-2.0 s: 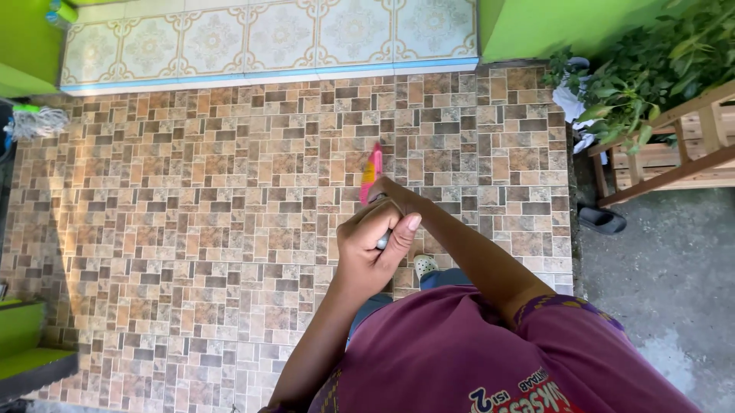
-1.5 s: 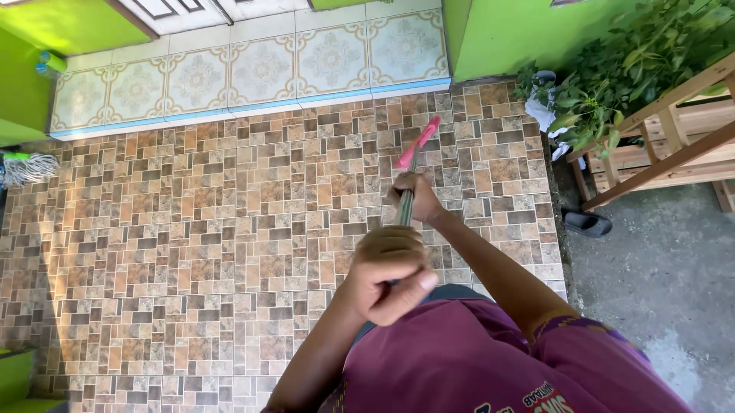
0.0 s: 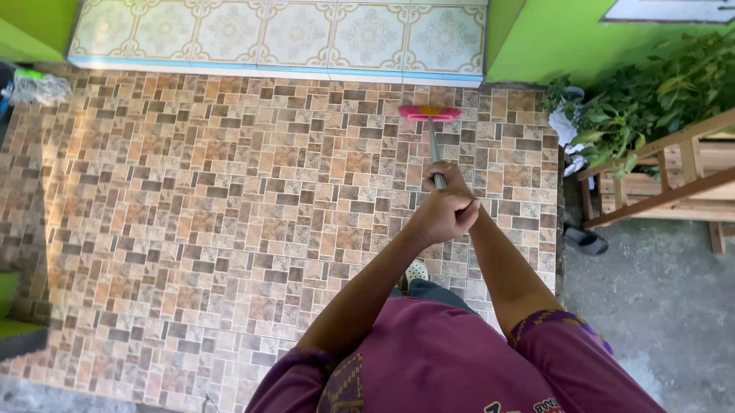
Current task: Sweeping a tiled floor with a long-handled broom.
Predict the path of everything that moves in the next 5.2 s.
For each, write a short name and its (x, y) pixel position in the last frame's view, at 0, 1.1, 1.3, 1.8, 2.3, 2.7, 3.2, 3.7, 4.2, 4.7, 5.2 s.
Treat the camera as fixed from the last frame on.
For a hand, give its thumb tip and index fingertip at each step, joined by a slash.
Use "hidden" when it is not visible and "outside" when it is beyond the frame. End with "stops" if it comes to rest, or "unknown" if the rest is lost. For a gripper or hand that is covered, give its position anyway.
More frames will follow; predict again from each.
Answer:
long-handled broom with pink head: (438, 170) (457, 197) (514, 195) (610, 200) (557, 192) (615, 198) (660, 184) (602, 139) (644, 169) (552, 167) (614, 173)
left hand: (479, 205)/(462, 218) (539, 237)/(515, 243) (587, 227)/(557, 240) (648, 206)/(643, 218) (682, 229)/(651, 241) (703, 214)/(667, 229) outside (660, 175)/(643, 178) (725, 177)/(700, 194) (656, 185)/(635, 205) (702, 202)/(665, 219)
right hand: (425, 184)/(432, 170) (422, 195)/(429, 195) (484, 203)/(484, 194) (566, 203)/(577, 208) (497, 194)/(506, 201) (552, 203)/(557, 206) (583, 177)/(592, 189) (563, 145)/(567, 142) (567, 177)/(574, 179) (513, 174)/(508, 174) (559, 202)/(553, 186)

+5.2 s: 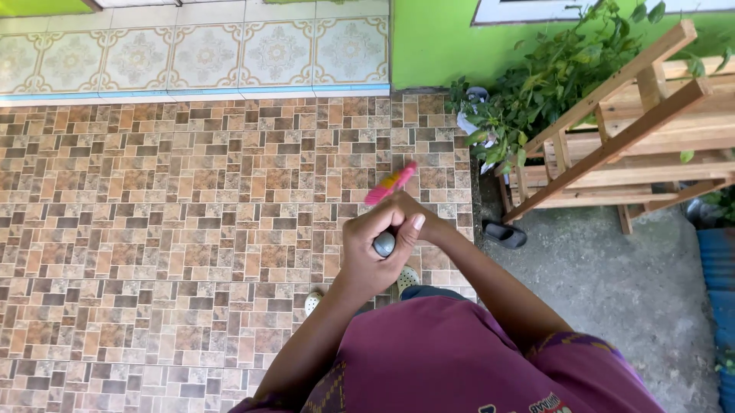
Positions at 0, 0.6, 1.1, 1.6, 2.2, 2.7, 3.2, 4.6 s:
long-handled broom with pink head: (389, 195) (357, 219) (333, 229) (331, 240) (324, 228) (345, 243) (253, 211) (235, 209)
left hand: (420, 221)/(395, 239) (350, 196)/(342, 224) (299, 250)/(277, 264) (273, 253)/(259, 265) (308, 269)/(284, 271) (252, 230)/(251, 238) (255, 243)/(234, 253) (136, 184)/(146, 197)
right hand: (374, 222)/(369, 207) (500, 148)/(499, 113) (339, 241)/(342, 226) (347, 243)/(358, 245) (332, 225)/(336, 224) (369, 246)/(374, 250) (262, 220)/(267, 213) (266, 226)/(271, 218)

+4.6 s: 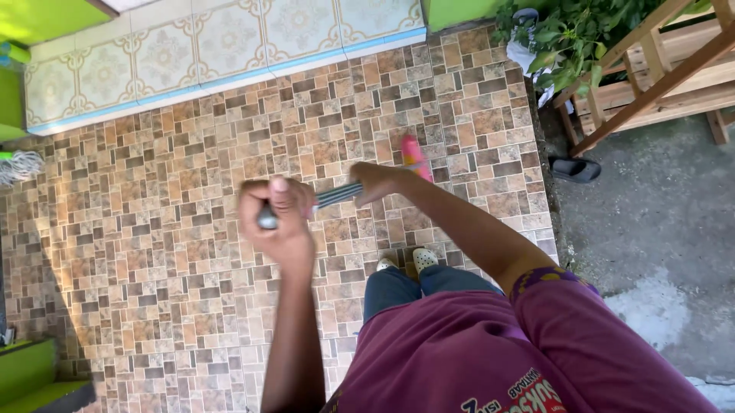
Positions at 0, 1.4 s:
long-handled broom with pink head: (346, 192) (328, 210)
left hand: (279, 186)/(285, 199) (296, 242)/(289, 269)
right hand: (360, 202)/(362, 193) (326, 202)/(335, 208)

